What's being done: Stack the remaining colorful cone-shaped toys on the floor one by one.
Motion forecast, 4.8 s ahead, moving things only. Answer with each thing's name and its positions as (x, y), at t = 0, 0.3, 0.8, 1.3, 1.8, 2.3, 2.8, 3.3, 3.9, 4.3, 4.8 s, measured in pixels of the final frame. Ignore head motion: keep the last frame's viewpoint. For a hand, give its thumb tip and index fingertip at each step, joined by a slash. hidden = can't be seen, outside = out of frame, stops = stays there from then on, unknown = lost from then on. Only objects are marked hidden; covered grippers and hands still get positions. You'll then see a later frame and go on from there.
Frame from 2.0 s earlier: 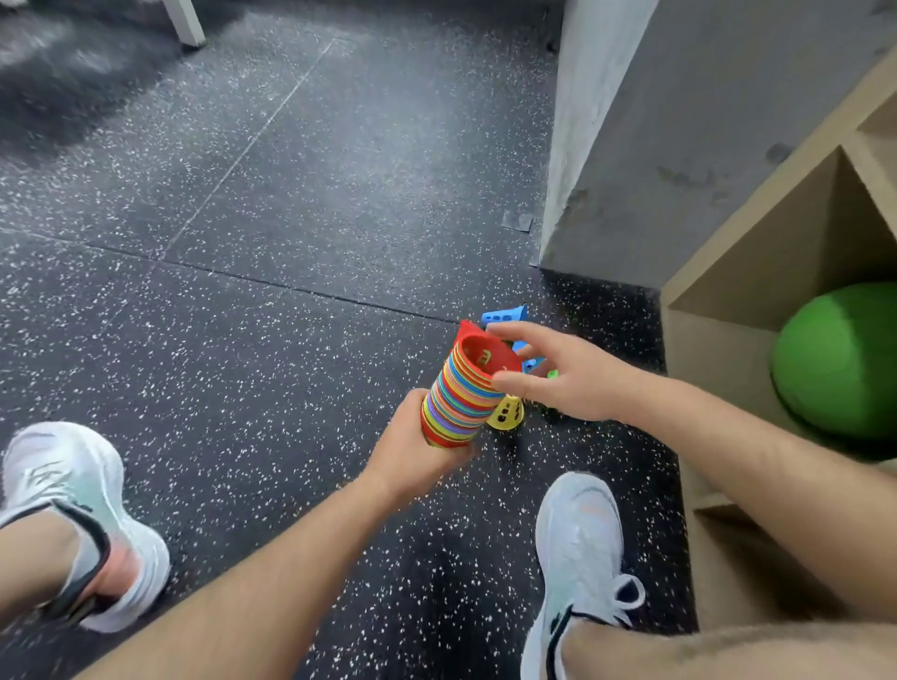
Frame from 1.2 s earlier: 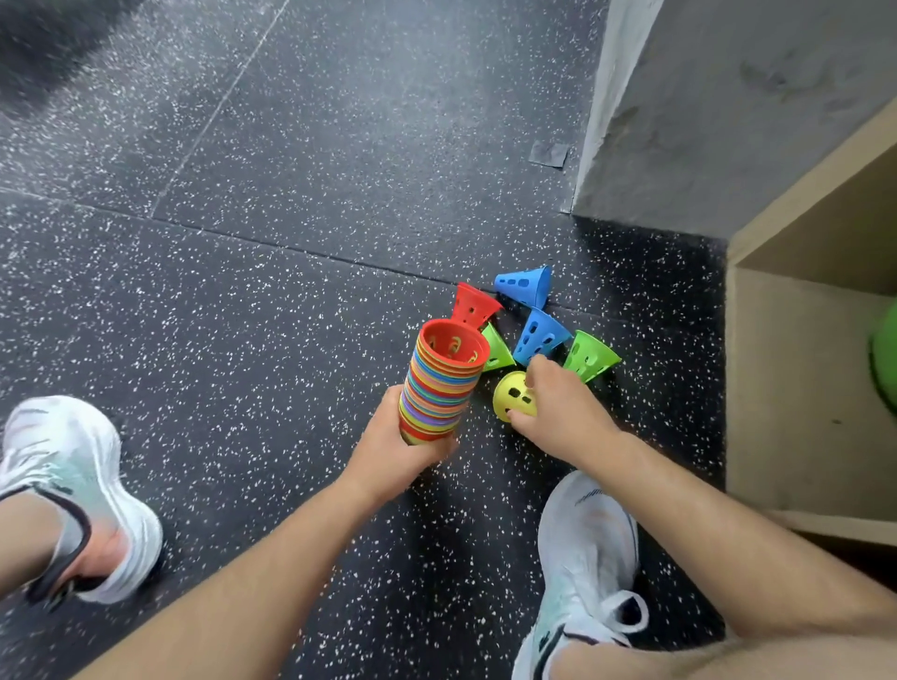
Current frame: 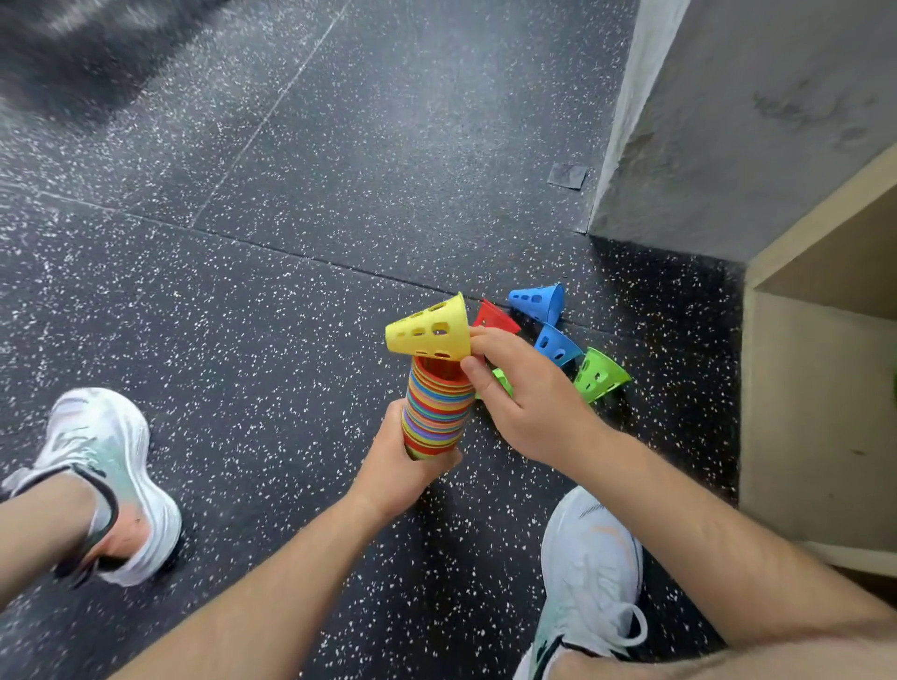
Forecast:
stack of colorful cones with pink tip: (437, 407) (443, 402) (444, 397) (446, 396) (442, 392) (445, 396) (447, 395) (446, 389) (450, 384) stops
yellow cone: (433, 329) (453, 322) (472, 331) (458, 350) (451, 346) (438, 350) hidden hidden hidden hidden hidden
green cone: (500, 381) (500, 381) (500, 381) (500, 381) (514, 362) (469, 332) (456, 348) (454, 341) hidden hidden hidden
red cone: (493, 318) (493, 318) (493, 318) (493, 318) (493, 318) (499, 331) (503, 340) (506, 311) (472, 333) stops
blue cone: (540, 301) (540, 301) (540, 301) (540, 301) (540, 301) (540, 301) (540, 301) (540, 301) (540, 301) (536, 303) (511, 282)
right hand: (465, 363)/(455, 348) (505, 339)/(496, 317) (527, 346)/(510, 322) (512, 392)/(527, 378) (532, 363)/(530, 364) (488, 337)/(479, 326) (512, 341)/(520, 327) (522, 316)/(520, 310) (495, 340)/(486, 331) (546, 300)/(560, 303) (541, 282)/(538, 280)

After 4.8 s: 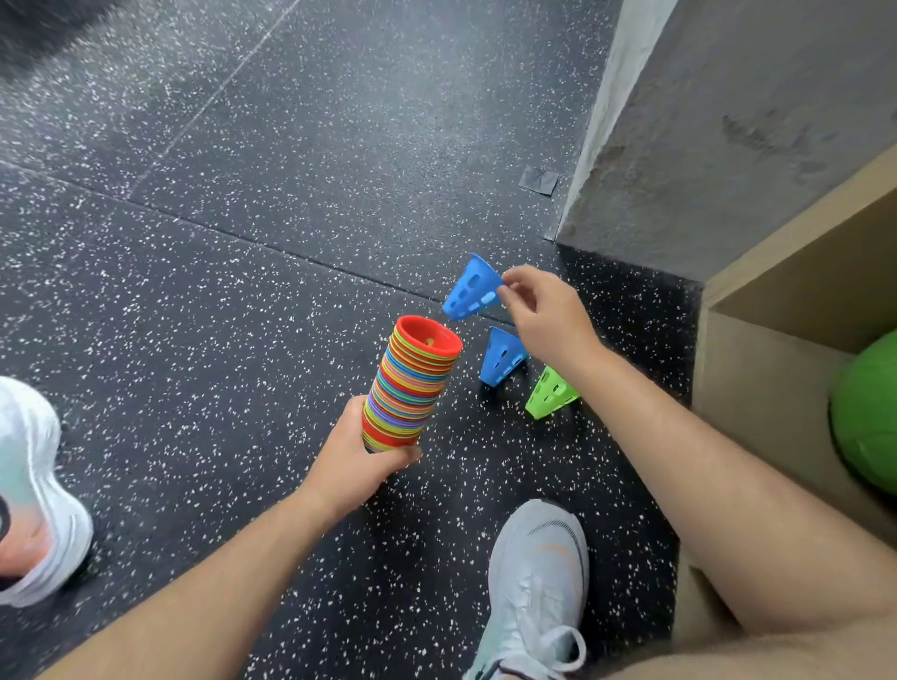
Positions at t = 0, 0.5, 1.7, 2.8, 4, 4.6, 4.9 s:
stack of colorful cones with pink tip: (406, 388) (401, 389) (428, 403) (416, 403) (400, 403) (265, 123) hidden
blue cone: (474, 287) (417, 335) (461, 354) hidden hidden hidden hidden
blue cone: (502, 356) (502, 356) (497, 283) (445, 357) hidden hidden hidden
green cone: (551, 393) (551, 393) (551, 393) (549, 400) (404, 370) hidden hidden
left hand: (416, 452)/(392, 412) (411, 455)/(386, 416) (425, 469)/(400, 417) (418, 469)/(394, 418) (410, 472)/(384, 422) (364, 286)/(276, 206) unknown
right hand: (504, 290)/(501, 288) (464, 342)/(446, 333) (542, 284)/(533, 276) (568, 379)/(568, 370) (427, 369)/(438, 359) (353, 124)/outside unknown

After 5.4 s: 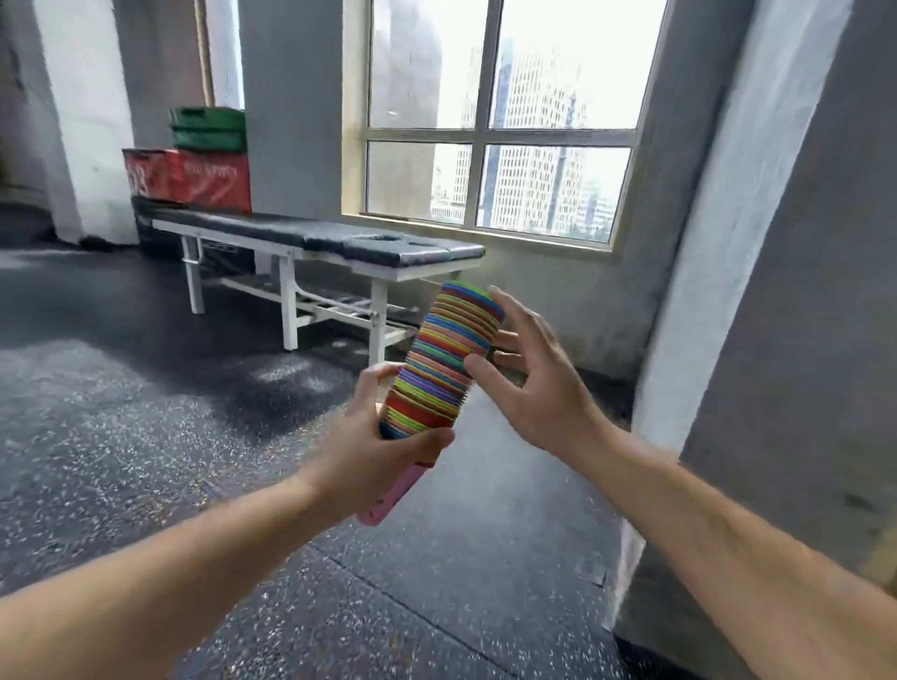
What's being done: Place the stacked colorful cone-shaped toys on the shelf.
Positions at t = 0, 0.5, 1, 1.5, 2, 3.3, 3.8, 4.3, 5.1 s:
stack of colorful cones with pink tip: (437, 376) (476, 379) (641, 158) outside outside outside stops
green cone: (474, 292) (506, 316) hidden hidden hidden hidden hidden hidden hidden
left hand: (456, 435)/(411, 367) (484, 405)/(464, 370) (641, 114)/(644, 136) outside outside unknown
right hand: (473, 357)/(491, 293) (495, 394)/(523, 324) (667, 195)/(716, 137) outside outside unknown

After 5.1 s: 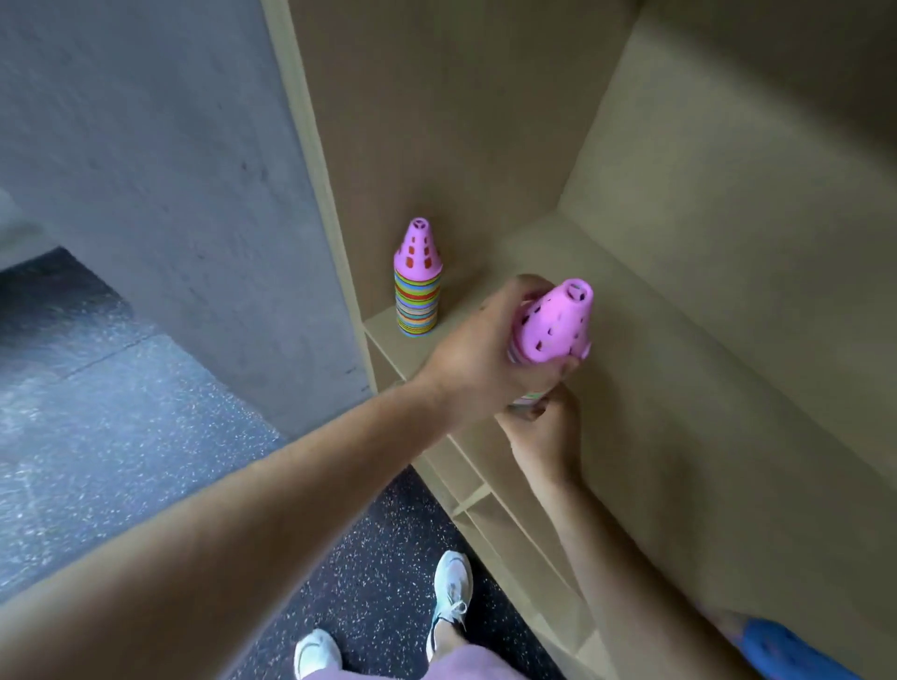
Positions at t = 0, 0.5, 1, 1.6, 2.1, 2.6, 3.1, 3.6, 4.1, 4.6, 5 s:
stack of colorful cones with pink tip: (547, 341) (415, 104) (419, 195) (415, 174) (418, 208) stops
stack of colorful cones with blue tip: (785, 653) (785, 653) (785, 653) (785, 653) (785, 653) (785, 653) (764, 658) (680, 520) (599, 349) (535, 74) outside
left hand: (566, 364)/(547, 301) (450, 89)/(411, 68) (435, 188)/(407, 161) (427, 176)/(398, 153) (567, 411)/(562, 389) outside/(795, 625) outside/(811, 636) (702, 524)/(702, 472) (615, 341)/(604, 291) outside outside
right hand: (495, 401)/(511, 406) (406, 236)/(428, 221) (401, 276)/(432, 272) (429, 260)/(457, 245) (560, 438)/(566, 425) outside (650, 646)/(680, 658) (606, 548)/(624, 542) (560, 419)/(580, 403) (487, 224)/(524, 188) (407, 66)/(441, 40)

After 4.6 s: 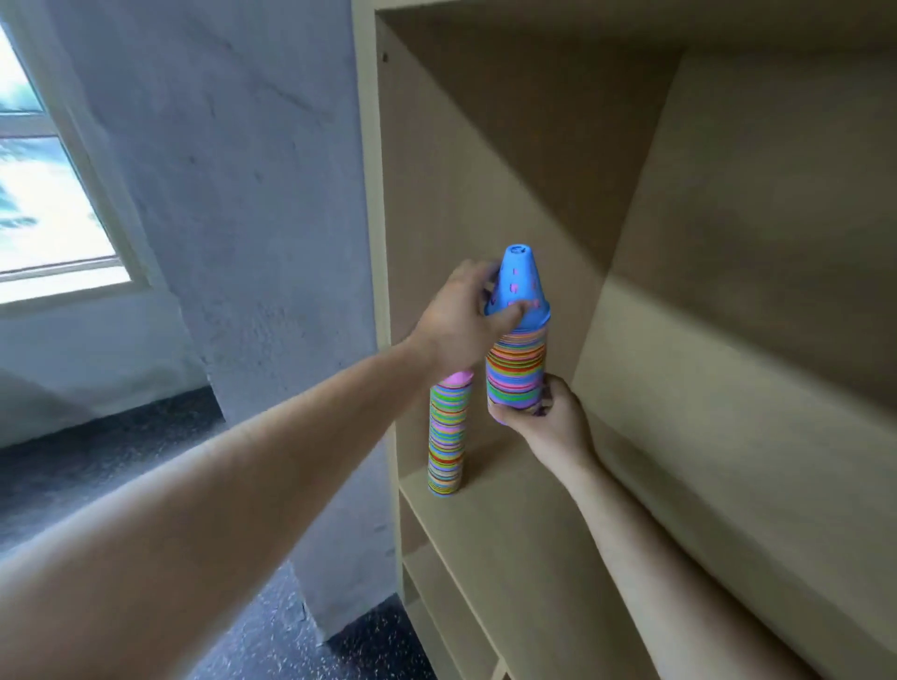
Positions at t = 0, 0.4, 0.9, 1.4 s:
stack of colorful cones with blue tip: (517, 334) (475, 246) (457, 299) (453, 297)
left hand: (525, 304)/(516, 280) (487, 200)/(473, 175) (464, 279)/(450, 257) (458, 282)/(441, 254)
right hand: (492, 412)/(517, 390) (447, 324)/(468, 307) (434, 363)/(451, 352) (428, 356)/(457, 347)

